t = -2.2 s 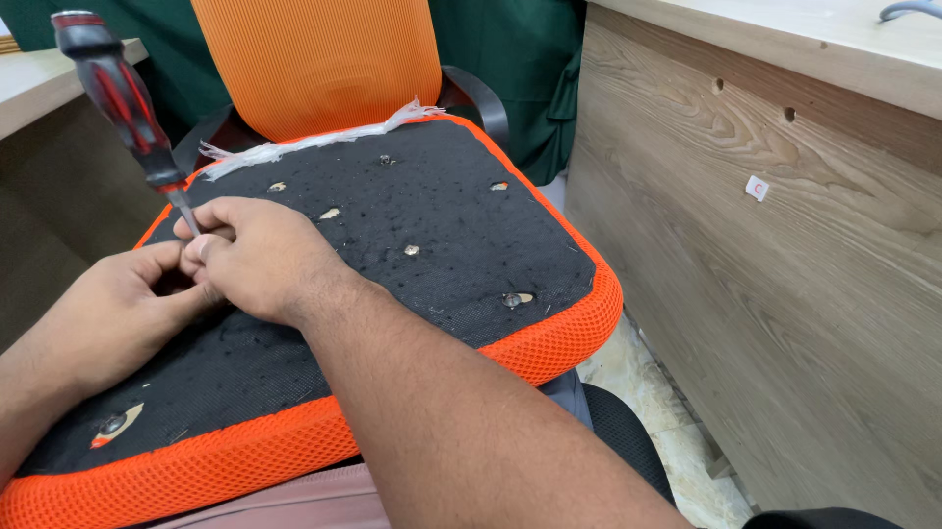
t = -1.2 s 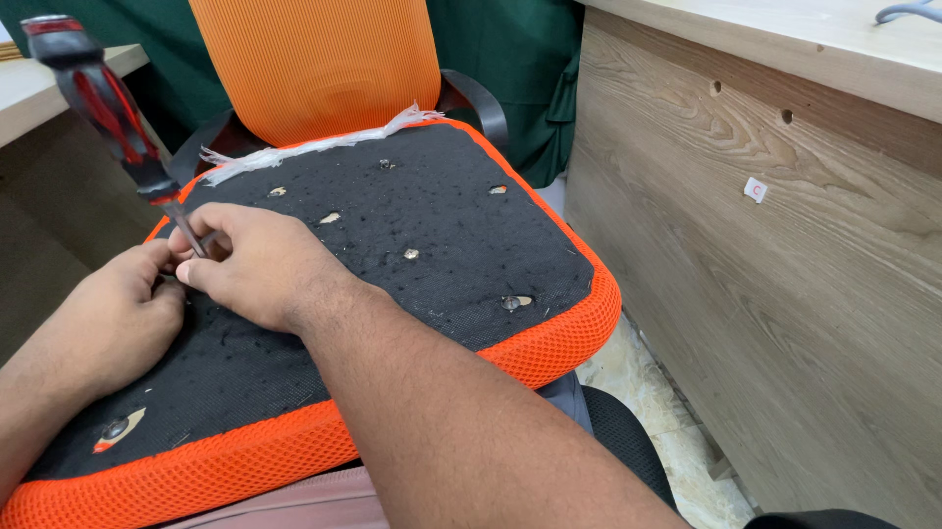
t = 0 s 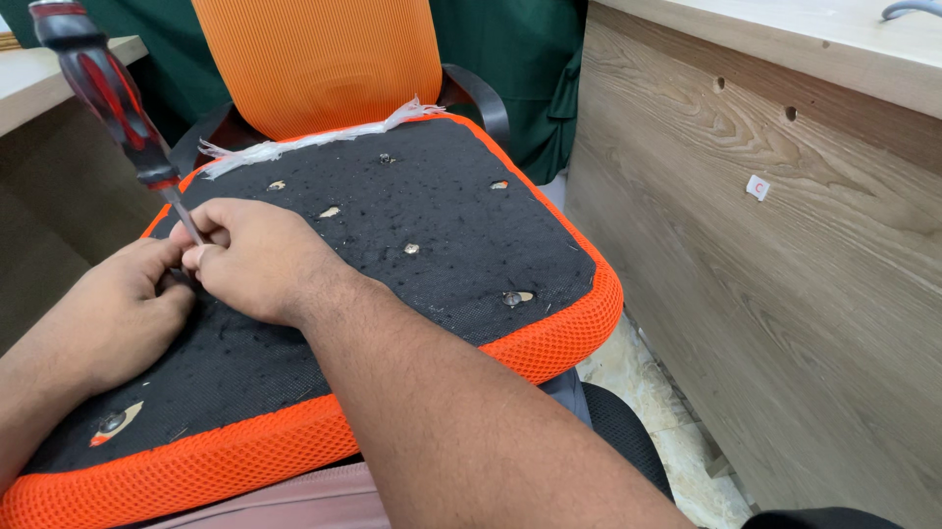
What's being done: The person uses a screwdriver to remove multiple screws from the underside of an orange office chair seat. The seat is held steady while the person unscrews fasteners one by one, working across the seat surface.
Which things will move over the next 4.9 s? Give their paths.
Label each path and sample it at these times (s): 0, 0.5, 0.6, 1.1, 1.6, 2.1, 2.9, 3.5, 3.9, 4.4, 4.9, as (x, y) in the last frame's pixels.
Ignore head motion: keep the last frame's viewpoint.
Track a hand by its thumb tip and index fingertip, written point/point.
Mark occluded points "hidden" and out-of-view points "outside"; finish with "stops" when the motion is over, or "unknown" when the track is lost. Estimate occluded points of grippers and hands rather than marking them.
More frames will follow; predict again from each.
red and black screwdriver: (149, 159) (148, 161) (141, 165) (122, 175) (127, 163) (186, 150) (155, 149) (249, 236) (209, 242) (209, 242) (202, 263)
left hand: (190, 285)/(208, 268) (190, 288)/(205, 276) (185, 288)/(193, 284) (196, 282)/(201, 280) (190, 289)/(200, 280) (189, 290)/(205, 281) (204, 295)/(208, 273) (238, 289)/(204, 310) (201, 290)/(207, 285) (201, 287)/(225, 208) (203, 284)/(207, 254)
right hand: (177, 253)/(175, 246) (184, 250)/(176, 235) (176, 258)/(177, 243) (190, 266)/(190, 230) (169, 257)/(165, 241) (181, 235)/(170, 218) (172, 230)/(152, 210) (294, 264)/(311, 244) (236, 299)/(233, 251) (213, 312)/(224, 288) (223, 300)/(212, 293)

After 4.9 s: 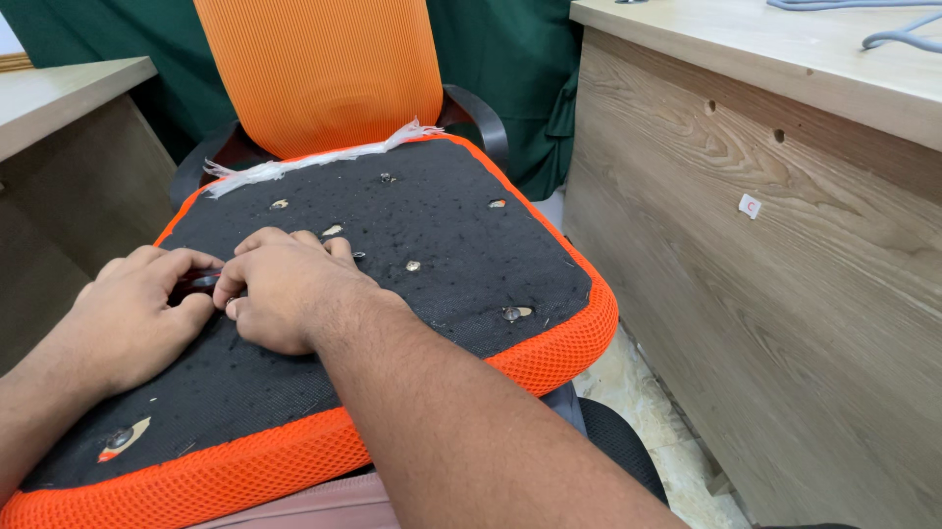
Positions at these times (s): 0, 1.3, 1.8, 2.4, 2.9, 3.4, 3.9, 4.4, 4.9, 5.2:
red and black screwdriver: (208, 281) (211, 283) (202, 283) (218, 284) (240, 274) (237, 279) (237, 279) (237, 279) (246, 278) (239, 238)
small metal screw: hidden hidden hidden hidden hidden (215, 317) (219, 311) (223, 306) (226, 300) hidden
left hand: (208, 301)/(211, 271) (200, 304)/(205, 275) (199, 304)/(205, 279) (168, 307)/(148, 255) (222, 322)/(214, 317) (204, 325)/(232, 307) (210, 310)/(206, 300) (215, 315)/(198, 313) (231, 323)/(216, 312) (239, 315)/(236, 309)
right hand: (230, 318)/(218, 312) (218, 316)/(229, 288) (221, 318)/(226, 310) (212, 310)/(242, 303) (272, 286)/(279, 271) (273, 275)/(282, 270) (279, 281)/(276, 271) (308, 251)/(315, 222) (296, 295)/(297, 282) (279, 262)/(300, 245)

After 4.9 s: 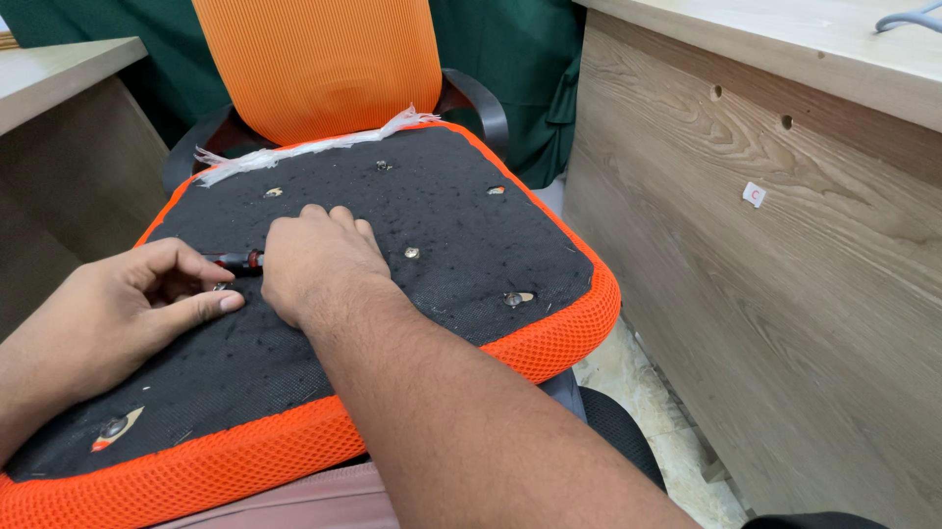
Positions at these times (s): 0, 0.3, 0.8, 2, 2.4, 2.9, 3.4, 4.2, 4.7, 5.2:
red and black screwdriver: (238, 263) (231, 221) (184, 151) (149, 162) (179, 156) (145, 159) (123, 177) (161, 153) (116, 169) (155, 159)
left hand: (224, 310)/(209, 298) (232, 301)/(230, 296) (221, 288)/(225, 292) (223, 297)/(217, 297) (226, 309)/(209, 300) (238, 298)/(237, 290) (234, 304)/(225, 315) (246, 297)/(236, 294) (233, 303)/(217, 323) (242, 298)/(226, 305)
right hand: (290, 281)/(291, 268) (272, 247)/(294, 230) (234, 203)/(215, 174) (182, 225)/(166, 214) (187, 237)/(202, 221) (174, 248)/(184, 243) (167, 260)/(192, 251) (188, 248)/(205, 245) (179, 258)/(197, 247) (187, 255)/(193, 240)

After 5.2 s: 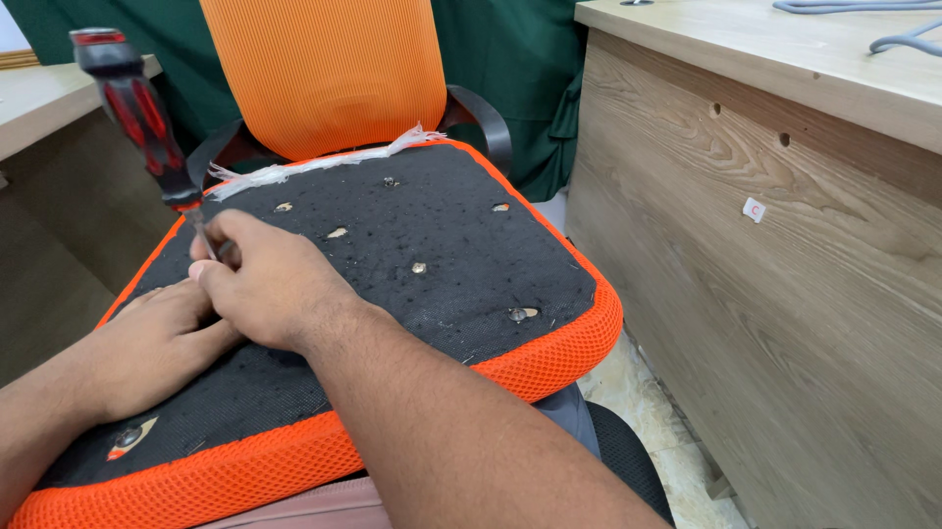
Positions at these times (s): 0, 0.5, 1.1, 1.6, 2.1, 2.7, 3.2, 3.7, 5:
red and black screwdriver: (174, 181) (193, 178) (186, 186) (201, 179) (200, 184) (167, 190) (190, 186) (209, 186) (197, 185)
left hand: (252, 312)/(236, 319) (256, 314)/(244, 306) (256, 314)/(242, 316) (258, 314)/(250, 299) (257, 315)/(245, 311) (255, 314)/(239, 331) (248, 323)/(258, 313) (233, 323)/(255, 304) (243, 319)/(263, 302)
right hand: (201, 272)/(207, 257) (208, 266)/(203, 260) (196, 272)/(223, 273) (215, 266)/(229, 264) (200, 265)/(206, 255) (205, 280)/(223, 274) (201, 273)/(219, 266) (205, 267)/(215, 254) (215, 266)/(211, 260)

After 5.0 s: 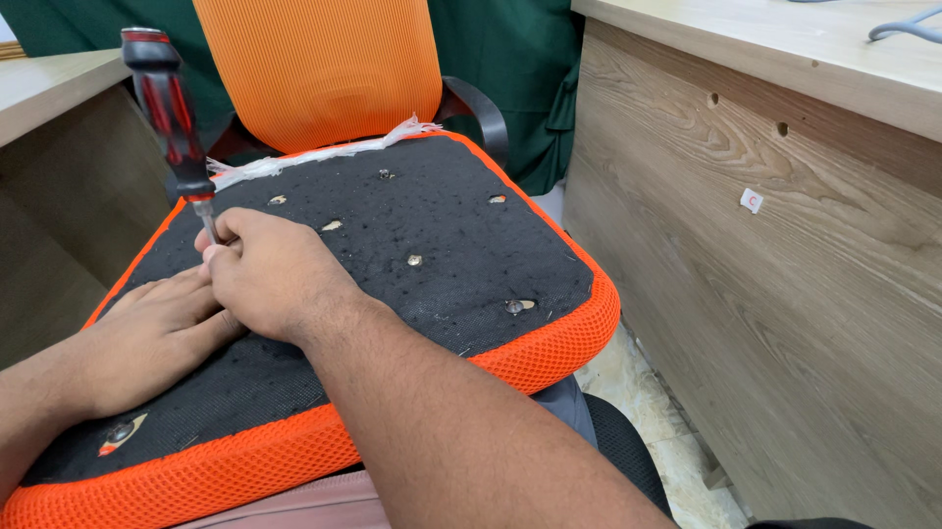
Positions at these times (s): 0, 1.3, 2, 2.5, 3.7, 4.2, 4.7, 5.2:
red and black screwdriver: (190, 172) (198, 180) (188, 175) (164, 185) (176, 188) (197, 183) (181, 173) (182, 184)
left hand: (239, 309)/(260, 292) (247, 312)/(249, 305) (252, 307)/(257, 288) (237, 311)/(247, 313) (244, 326)/(264, 309) (257, 315)/(261, 279) (228, 304)/(223, 301) (234, 308)/(225, 303)
right hand: (209, 255)/(206, 249) (195, 266)/(227, 255) (205, 259)/(204, 249) (195, 267)/(219, 260) (204, 254)/(216, 244) (211, 258)/(228, 256) (168, 196)/(196, 179) (155, 209)/(188, 168)

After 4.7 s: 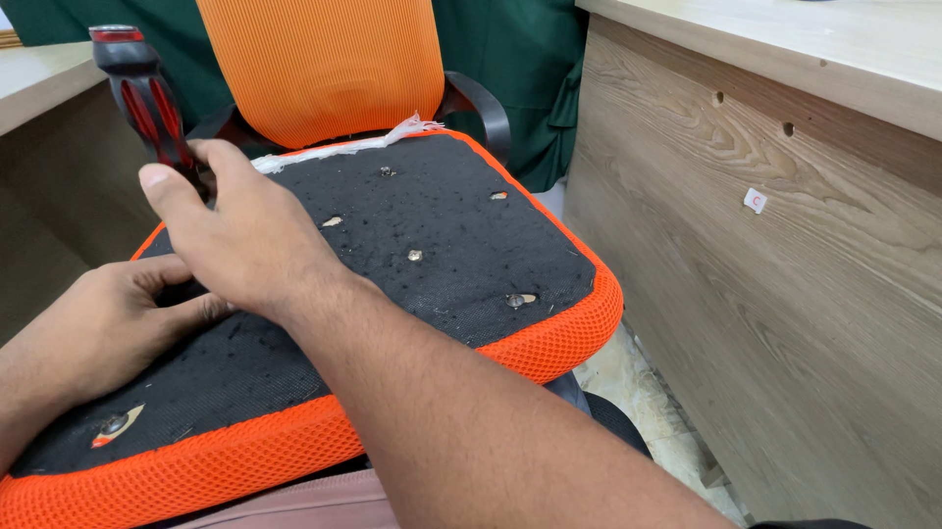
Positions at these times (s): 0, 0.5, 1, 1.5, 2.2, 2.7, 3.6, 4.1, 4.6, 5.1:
red and black screwdriver: (180, 165) (181, 176) (179, 183) (165, 182) (163, 170) (173, 170) (194, 191) (205, 201) (240, 186) (210, 182)
right hand: (166, 187)/(195, 170) (153, 201)/(186, 160) (161, 199)/(160, 162) (132, 189)/(126, 137) (115, 152)/(124, 70) (127, 159)/(152, 107) (139, 144)/(163, 132) (180, 172)/(204, 151) (200, 186)/(219, 142) (155, 199)/(215, 171)

